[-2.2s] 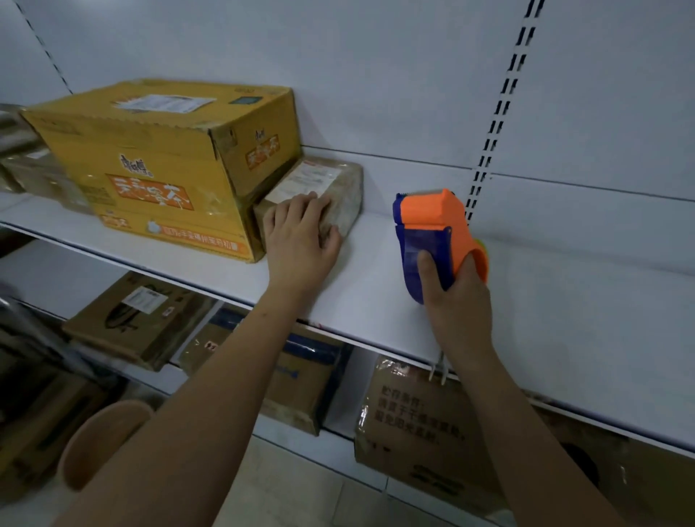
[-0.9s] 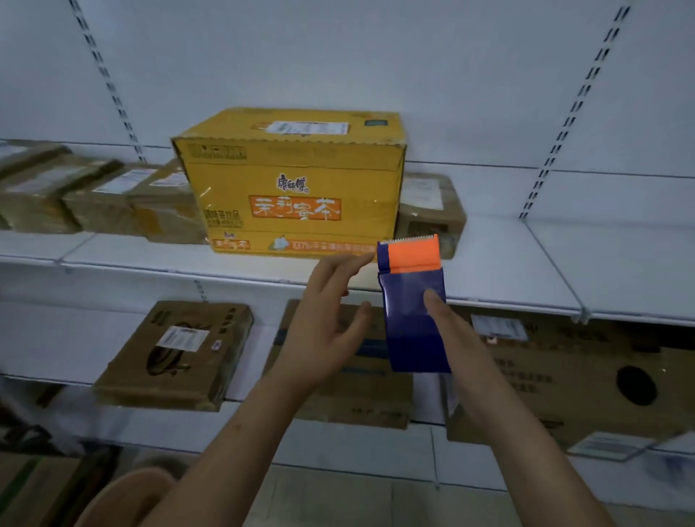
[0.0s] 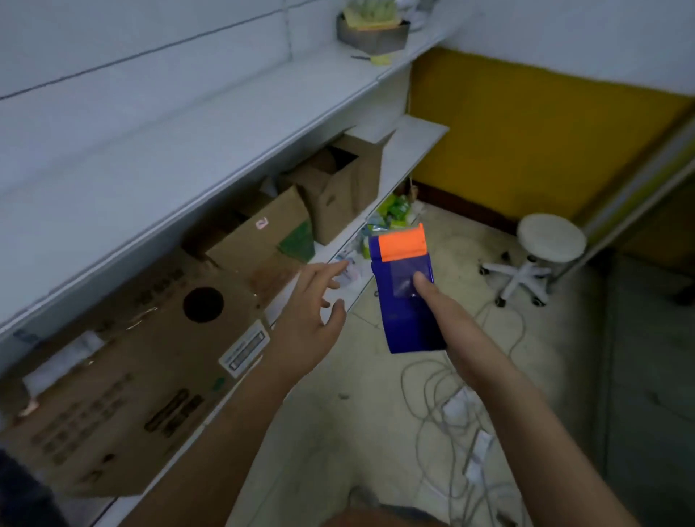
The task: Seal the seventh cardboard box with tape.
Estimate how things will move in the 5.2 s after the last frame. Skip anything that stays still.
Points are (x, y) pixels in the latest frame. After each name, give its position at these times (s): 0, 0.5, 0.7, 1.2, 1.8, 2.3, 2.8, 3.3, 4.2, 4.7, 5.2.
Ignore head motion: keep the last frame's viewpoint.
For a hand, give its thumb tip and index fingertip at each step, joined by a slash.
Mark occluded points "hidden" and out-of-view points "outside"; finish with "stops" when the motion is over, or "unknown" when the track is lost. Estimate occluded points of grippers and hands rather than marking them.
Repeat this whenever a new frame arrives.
orange and blue tape dispenser: (407, 289) (425, 221) (408, 195) (420, 158) (440, 121) (422, 128) (417, 140) (406, 142) (374, 161) stops
plain brown cardboard box: (337, 183) (337, 183) (337, 183) (345, 172) (365, 181) (363, 167) (372, 172) (372, 178) (385, 166) stops
left hand: (339, 300)/(348, 262) (377, 220)/(384, 193) (355, 190)/(356, 166) (357, 166)/(345, 150) (382, 190)/(384, 184) (371, 164)/(373, 171) (372, 170)/(343, 148) (368, 186)/(354, 178) (362, 169)/(357, 169) (333, 191)/(337, 192) (354, 216)/(358, 218)
right hand: (412, 273)/(391, 293) (431, 204)/(412, 225) (414, 175)/(398, 199) (423, 141)/(410, 165) (438, 107)/(433, 127) (419, 115)/(420, 135) (413, 125)/(414, 149) (401, 129)/(403, 154) (365, 160)/(359, 171) (387, 170)/(375, 173) (380, 163)/(376, 170)

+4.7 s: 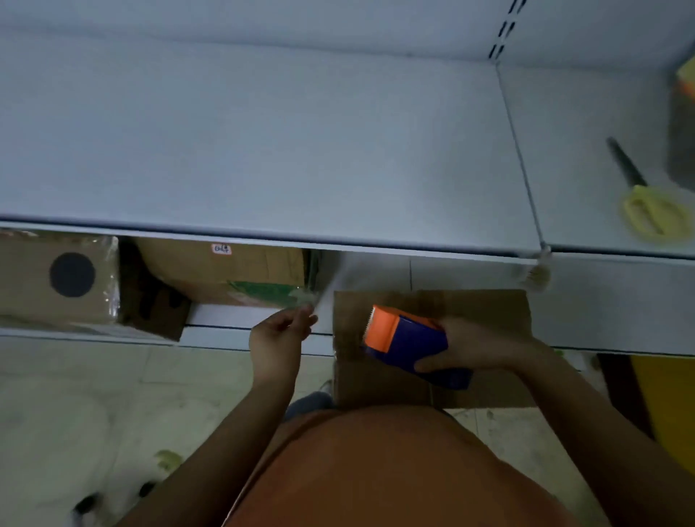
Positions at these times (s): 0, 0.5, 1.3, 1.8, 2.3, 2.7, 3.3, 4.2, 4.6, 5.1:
orange and blue tape dispenser: (415, 344) (416, 340) (409, 349) (459, 344) (578, 353) (582, 352) (612, 352) (587, 327) (588, 356) (587, 368)
plain brown cardboard box: (432, 348) (432, 348) (432, 348) (438, 346) (440, 343) (445, 340) (445, 336) (444, 337) (436, 344) (436, 344)
left hand: (307, 309)/(312, 314) (307, 359)/(312, 365) (313, 348)/(293, 354) (341, 331)/(332, 315) (364, 330)/(343, 292) (422, 320)/(411, 286) (456, 313)/(434, 281) (509, 323)/(491, 279) (576, 334)/(587, 315) (583, 320)/(590, 321)
right hand: (413, 370)/(412, 342) (410, 353)/(415, 343) (392, 362)/(412, 348) (445, 358)/(462, 345) (561, 362)/(587, 360) (569, 361)/(598, 360) (588, 358)/(618, 348) (572, 333)/(603, 346) (568, 374)/(596, 367) (594, 397)/(587, 379)

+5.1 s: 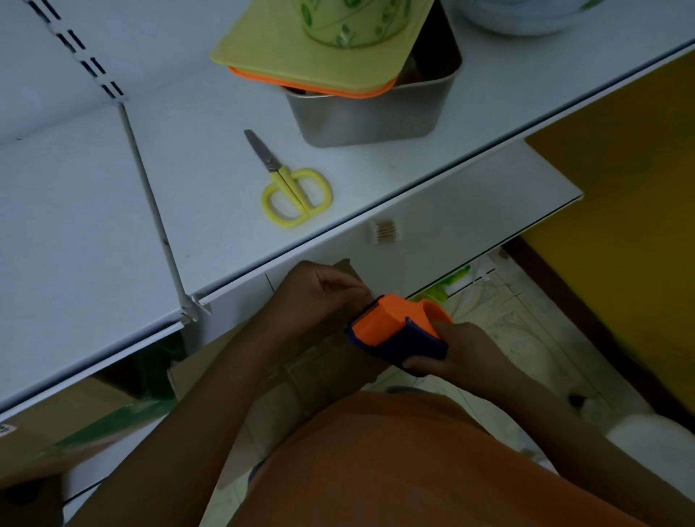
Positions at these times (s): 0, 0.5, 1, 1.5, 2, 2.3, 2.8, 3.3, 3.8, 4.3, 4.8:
orange and blue tape dispenser: (400, 329) (449, 369) (453, 390) (445, 390) (440, 392) (421, 378) (395, 387) (411, 430) (402, 410) (410, 446) (384, 408)
plain brown cardboard box: (288, 367) (288, 367) (288, 367) (288, 367) (297, 383) (283, 367) (263, 369) (263, 357) (253, 344) (253, 336) (257, 343)
left hand: (363, 295)/(369, 292) (338, 235)/(338, 242) (355, 259)/(347, 265) (344, 279)/(328, 258) (383, 314)/(379, 316) (373, 282)/(346, 292) (368, 315)/(350, 322) (374, 321)/(355, 322) (373, 352)/(379, 345) (374, 374)/(364, 371) (382, 325)/(378, 326)
right hand: (404, 361)/(415, 334) (446, 362)/(454, 384) (446, 377)/(455, 402) (433, 376)/(450, 397) (431, 380)/(444, 401) (416, 366)/(425, 391) (387, 374)/(402, 400) (399, 409)/(415, 439) (386, 385)/(411, 412) (394, 416)/(421, 453) (381, 392)/(398, 426)

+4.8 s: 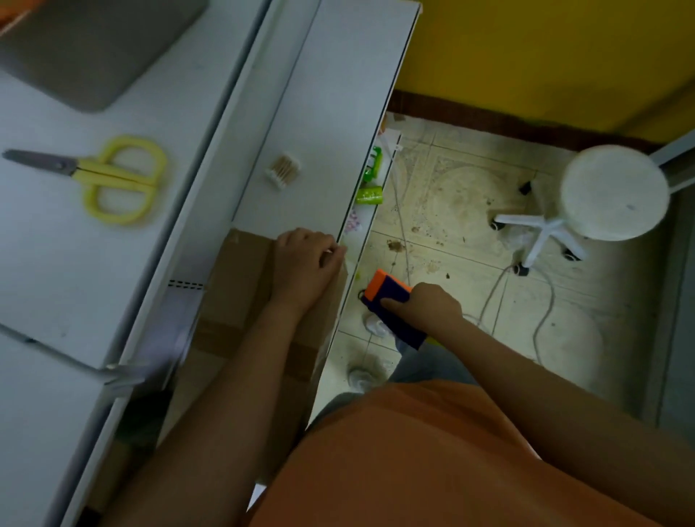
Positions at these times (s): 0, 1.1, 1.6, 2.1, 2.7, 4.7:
orange and blue tape dispenser: (395, 308) (366, 285) (414, 253) (383, 221) (383, 222) (291, 230)
plain brown cardboard box: (252, 350) (250, 349) (293, 363) (314, 364) (325, 359) (262, 342)
left hand: (341, 246)/(338, 250) (250, 268)/(190, 264) (307, 292)/(257, 284) (326, 279)/(293, 240) (327, 233)/(329, 251) (226, 383)/(231, 392)
right hand: (384, 299)/(415, 311) (357, 276)/(380, 300) (401, 255)/(410, 282) (372, 230)/(384, 238) (373, 229)/(386, 245) (282, 236)/(289, 243)

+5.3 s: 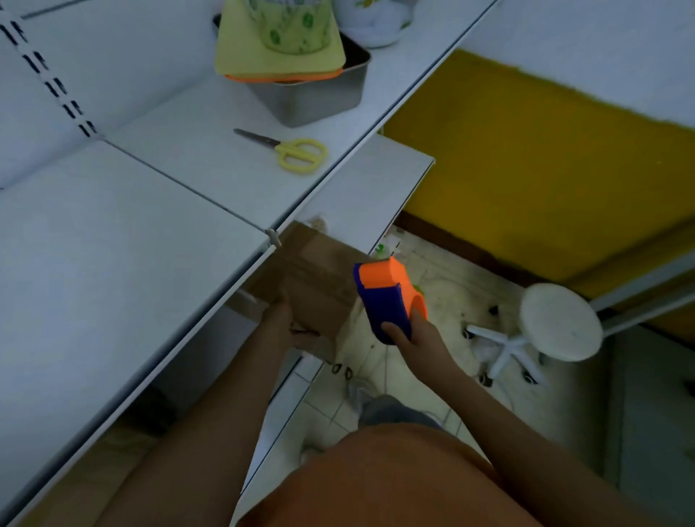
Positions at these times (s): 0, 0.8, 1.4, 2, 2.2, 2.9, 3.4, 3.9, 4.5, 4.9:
orange and blue tape dispenser: (389, 298) (400, 298) (400, 308) (416, 265) (413, 257) (413, 243) (400, 245) stops
plain brown cardboard box: (304, 288) (305, 268) stops
left hand: (288, 282)/(297, 299) (363, 297)/(369, 288) (356, 309)/(365, 304) (324, 350)/(336, 349) (322, 348)/(331, 347) (334, 342)/(340, 339) (331, 345)/(334, 341) (319, 360)/(309, 362) (346, 346)/(345, 328) (343, 353)/(335, 321)
right hand: (384, 322)/(396, 314) (410, 319)/(415, 316) (416, 315)/(418, 303) (425, 270)/(418, 264) (422, 266)/(418, 254) (418, 252)/(418, 238) (401, 256)/(405, 230) (398, 260)/(401, 236) stops

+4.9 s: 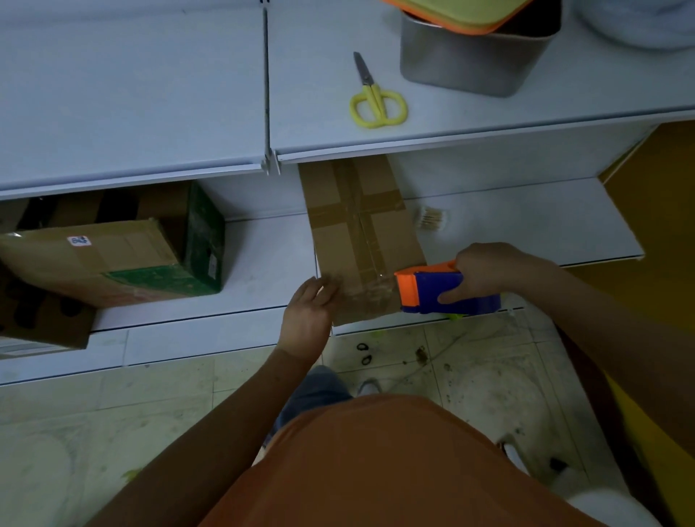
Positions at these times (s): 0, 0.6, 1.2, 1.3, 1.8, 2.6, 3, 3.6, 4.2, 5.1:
orange and blue tape dispenser: (446, 289) (443, 295) (520, 276) (516, 272) (477, 272) (466, 282) (520, 303) (469, 292) (479, 296) (490, 266)
left hand: (318, 323)/(335, 294) (372, 291)/(374, 256) (392, 285)/(381, 251) (392, 287)/(380, 252) (427, 273)/(384, 241) (436, 273)/(386, 244) (420, 275)/(385, 240) (414, 253)/(395, 230) (423, 276)/(416, 240) (474, 268)/(462, 238)
right hand: (436, 299)/(465, 284) (433, 300)/(460, 284) (516, 288)/(526, 274) (512, 282)/(529, 268) (467, 276)/(489, 260) (445, 289)/(474, 280) (506, 294)/(539, 306) (463, 291)/(487, 294) (475, 295)/(497, 294) (503, 295)/(509, 278)

